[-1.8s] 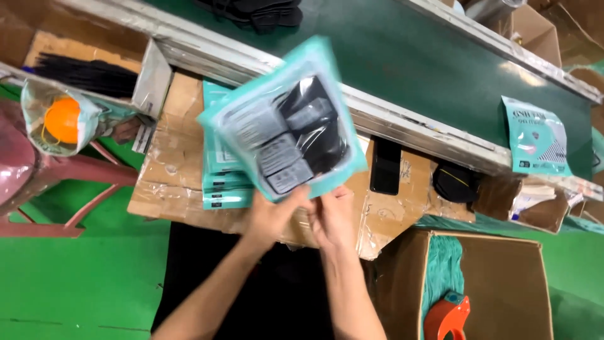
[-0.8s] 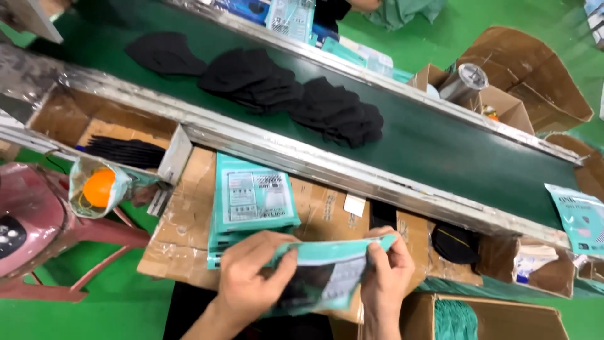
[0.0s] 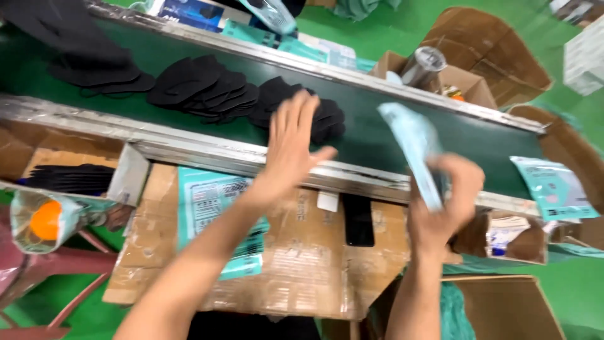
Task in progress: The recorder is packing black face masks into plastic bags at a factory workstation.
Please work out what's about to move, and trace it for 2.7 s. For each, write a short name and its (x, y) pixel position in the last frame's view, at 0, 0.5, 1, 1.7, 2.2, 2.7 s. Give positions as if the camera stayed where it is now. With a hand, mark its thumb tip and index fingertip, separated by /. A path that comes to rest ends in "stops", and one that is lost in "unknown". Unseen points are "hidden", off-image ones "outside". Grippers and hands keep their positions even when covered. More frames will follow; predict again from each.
teal plastic mask bag: (413, 151) (450, 146) stops
stack of black face masks: (302, 113) (360, 218) (337, 249) (329, 248) (341, 239) (324, 219)
left hand: (330, 150)/(317, 100) (353, 224)/(367, 216) (333, 272)/(317, 213) (330, 270)/(310, 214) (316, 255)/(306, 216) (229, 231)/(232, 227)
right hand: (425, 165)/(437, 169) (370, 223)/(388, 185) (337, 254)/(364, 216) (321, 259)/(359, 217) (362, 249)/(366, 235) (341, 218)/(346, 209)

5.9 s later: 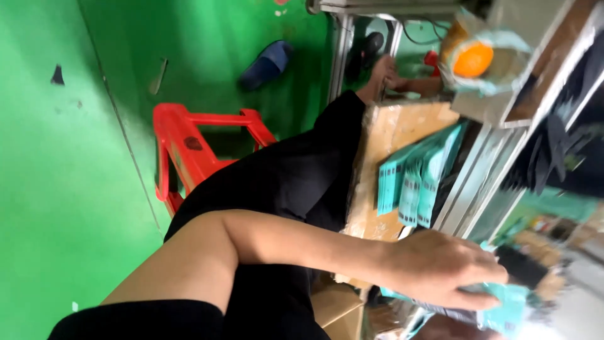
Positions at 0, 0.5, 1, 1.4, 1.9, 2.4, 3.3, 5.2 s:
stack of black face masks: hidden (427, 291) (434, 295) (440, 302) (454, 291) (455, 294) (456, 297) hidden
teal plastic mask bag: (472, 302) (418, 285) (401, 273) (402, 273) (401, 265) (402, 265) (409, 260) (449, 299)
left hand: (492, 309)/(497, 285) (486, 290)/(471, 279) (475, 297)/(480, 293) (482, 299)/(488, 297) (493, 295)/(504, 288) (489, 306)/(496, 301) (522, 304)/(522, 297) unknown
right hand: (508, 322)/(501, 283) (466, 319)/(460, 317) (441, 294)/(435, 294) (450, 299)/(437, 298) (449, 296)/(439, 287) (447, 293)/(462, 297) (419, 300)/(430, 298) (527, 222)/(528, 213)

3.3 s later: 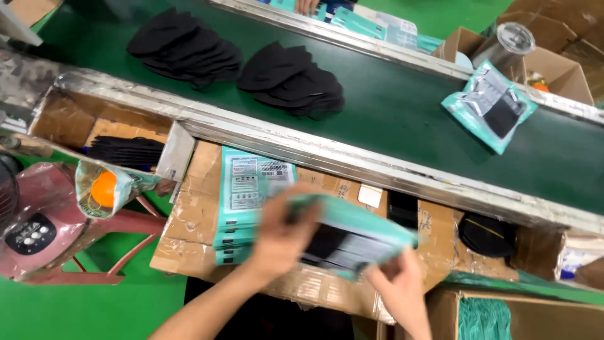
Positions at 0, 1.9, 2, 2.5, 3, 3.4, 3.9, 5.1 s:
teal plastic mask bag: (351, 236) (481, 153) stops
stack of black face masks: (291, 80) hidden hidden (348, 258) (356, 249) (355, 251) (347, 235) (426, 237)
right hand: (375, 260)/(383, 241) (409, 26)/(399, 23) (404, 34)/(399, 33) (354, 272)/(356, 235) (347, 269)/(384, 225) (343, 270)/(392, 224) (344, 259)/(381, 215) (420, 253)/(438, 233)

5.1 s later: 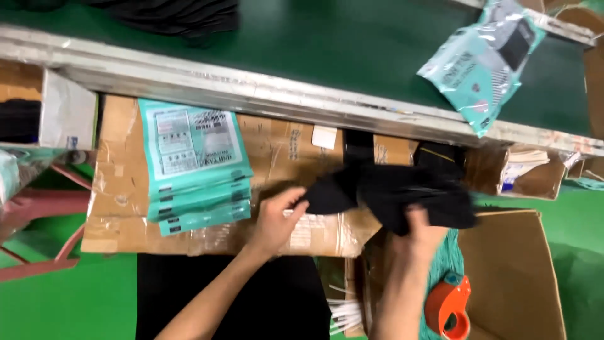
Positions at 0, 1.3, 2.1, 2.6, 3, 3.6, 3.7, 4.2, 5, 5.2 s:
stack of black face masks: (411, 196) (358, 178) (263, 178) (300, 173) (251, 182) (276, 193) (269, 183) (274, 193) (249, 158) (253, 165)
teal plastic mask bag: (194, 144) (207, 134) (199, 135) (204, 140) (198, 141) (242, 141) (234, 137) (243, 170) (188, 111) (193, 112)
left hand: (305, 200)/(302, 183) (224, 179)/(222, 169) (212, 187)/(214, 181) (213, 173)/(216, 169) (210, 166)/(209, 158) (215, 194)/(191, 165) (242, 201)/(228, 177) (264, 227)/(262, 210) (230, 186)/(227, 173) (236, 192)/(232, 177)
right hand: (401, 206)/(420, 182) (372, 183)/(365, 170) (286, 162)/(276, 148) (319, 158)/(312, 142) (262, 172)/(265, 154) (282, 182)/(290, 163) (276, 178)/(289, 160) (288, 166)/(296, 163) (282, 194)/(268, 181) (272, 207)/(271, 204)

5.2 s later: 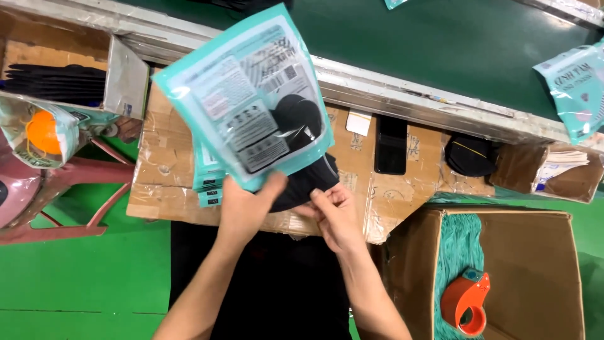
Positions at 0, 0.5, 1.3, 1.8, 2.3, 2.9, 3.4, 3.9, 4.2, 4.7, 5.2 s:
stack of black face masks: (300, 153) (314, 137) (328, 218) (320, 221) (338, 223) hidden hidden hidden hidden hidden hidden
teal plastic mask bag: (247, 99) (309, 118) (337, 206) (330, 207) (338, 210) (524, 102) stops
stack of black face masks: hidden (347, 7) (347, 7) (347, 7) (347, 7) (332, 2) (385, 204) (370, 199) (392, 200) (408, 200) (343, 201)
teal plastic mask bag: hidden (279, 162) (279, 162) (279, 162) (279, 162) (279, 162) (279, 162) (279, 162) (289, 159) (328, 169) (316, 174)
left hand: (286, 179)/(283, 164) (336, 235)/(341, 218) (300, 203)/(294, 194) (305, 194)/(305, 191) (338, 209)/(340, 200) (342, 16)/(348, 8) (370, 228)/(367, 169) (347, 213)/(350, 175) (281, 196)/(301, 179) (324, 211)/(330, 197) (332, 204)/(331, 196)
right hand: (314, 195)/(313, 192) (344, 174)/(351, 157) (382, 183)/(385, 177) (365, 183)/(366, 184) (354, 197)/(356, 194) (434, 134)/(453, 115) (371, 212)/(399, 179) (365, 216)/(384, 188) (399, 213)/(399, 203) (415, 214)/(429, 203) (359, 195)/(362, 183)

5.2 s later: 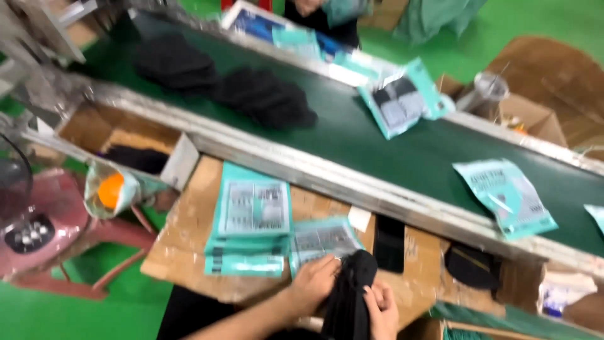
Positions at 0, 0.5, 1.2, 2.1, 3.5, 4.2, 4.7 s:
stack of black face masks: (351, 295) (359, 275) (317, 243) (299, 284) hidden hidden hidden
teal plastic mask bag: (323, 246) (345, 254) (280, 206) (314, 279) (460, 168) stops
stack of black face masks: (175, 64) (175, 64) (175, 64) (175, 64) (241, 98) (359, 253) (355, 268)
left hand: (338, 287)/(337, 278) (341, 297)/(346, 288) (299, 255)/(289, 240) (284, 279)/(289, 264) (265, 117)/(265, 100) (346, 300)/(335, 230) (340, 289)/(337, 239)
right hand: (368, 291)/(371, 280) (364, 286)/(376, 281) (332, 282)/(331, 267) (363, 281)/(375, 266) (361, 222)/(370, 205) (350, 285)/(379, 249) (340, 296)/(374, 259)

